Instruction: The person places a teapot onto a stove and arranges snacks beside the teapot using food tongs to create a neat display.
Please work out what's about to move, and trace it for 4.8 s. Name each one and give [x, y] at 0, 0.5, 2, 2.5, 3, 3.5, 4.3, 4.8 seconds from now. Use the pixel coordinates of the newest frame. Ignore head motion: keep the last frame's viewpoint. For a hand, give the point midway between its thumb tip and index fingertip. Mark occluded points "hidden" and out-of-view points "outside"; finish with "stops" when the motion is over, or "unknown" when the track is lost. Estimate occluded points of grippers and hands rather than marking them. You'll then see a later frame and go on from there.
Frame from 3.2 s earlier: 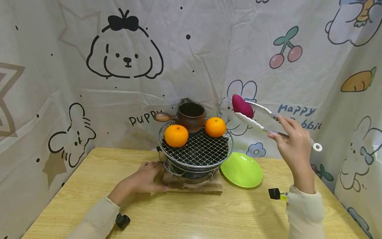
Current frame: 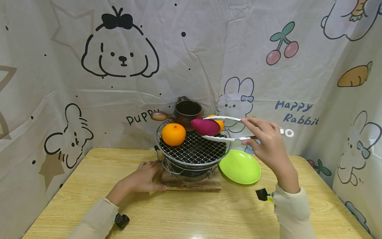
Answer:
purple sweet potato: [206, 127] [205, 131] [201, 136] [201, 136] [202, 136] stops
white-tipped metal food tongs: [247, 129] [245, 132] [240, 136] [240, 136] [242, 136] stops
right hand: [240, 131] [239, 134] [234, 137] [234, 137] [236, 137] stops

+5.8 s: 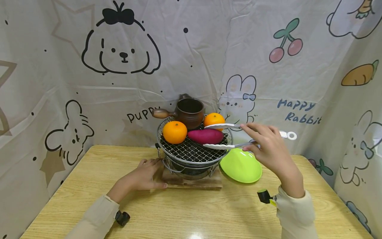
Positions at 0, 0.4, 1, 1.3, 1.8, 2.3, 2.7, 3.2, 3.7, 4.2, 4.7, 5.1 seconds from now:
white-tipped metal food tongs: [248, 135] [247, 136] [246, 136] [246, 136] [246, 136] [245, 136] [243, 136] [243, 133] [241, 129] [246, 121] [246, 120] [258, 115]
right hand: [240, 137] [240, 137] [238, 137] [238, 137] [238, 137] [239, 136] [237, 137] [237, 135] [235, 131] [240, 124] [240, 121] [252, 116]

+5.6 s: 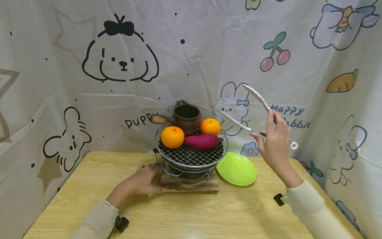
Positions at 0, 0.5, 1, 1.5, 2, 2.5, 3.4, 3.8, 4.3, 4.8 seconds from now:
white-tipped metal food tongs: [265, 121] [274, 130] [277, 140] [280, 144] [282, 151] [284, 157] [284, 162] [283, 164] [283, 167] [281, 168]
right hand: [257, 121] [266, 129] [270, 137] [272, 142] [274, 148] [276, 154] [276, 159] [277, 161] [275, 164] [274, 166]

